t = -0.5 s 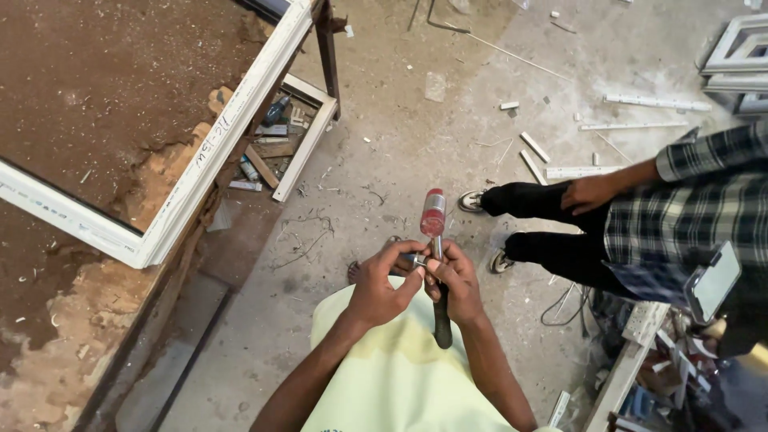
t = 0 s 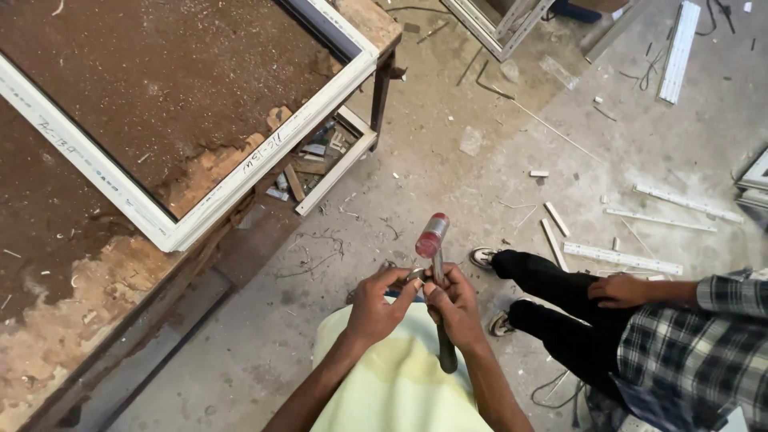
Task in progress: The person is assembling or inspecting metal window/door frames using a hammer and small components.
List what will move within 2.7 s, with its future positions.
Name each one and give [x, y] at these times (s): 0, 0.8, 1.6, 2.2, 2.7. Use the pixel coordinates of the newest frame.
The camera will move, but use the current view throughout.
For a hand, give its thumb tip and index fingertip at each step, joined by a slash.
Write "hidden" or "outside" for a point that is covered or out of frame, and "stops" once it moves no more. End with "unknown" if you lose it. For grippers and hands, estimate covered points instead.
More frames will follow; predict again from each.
red-headed mallet with black grip: [440, 292] [469, 249] [373, 207] [323, 194] [363, 207]
small metal component: [416, 275] [399, 228] [245, 153] [256, 149] [269, 164]
left hand: [416, 284]/[415, 273] [396, 224]/[400, 220] [249, 155]/[235, 135] [256, 153]/[254, 141] [270, 163]/[271, 161]
right hand: [430, 288]/[429, 278] [461, 245]/[466, 219] [362, 204]/[361, 191] [310, 199]/[307, 184] [351, 208]/[352, 195]

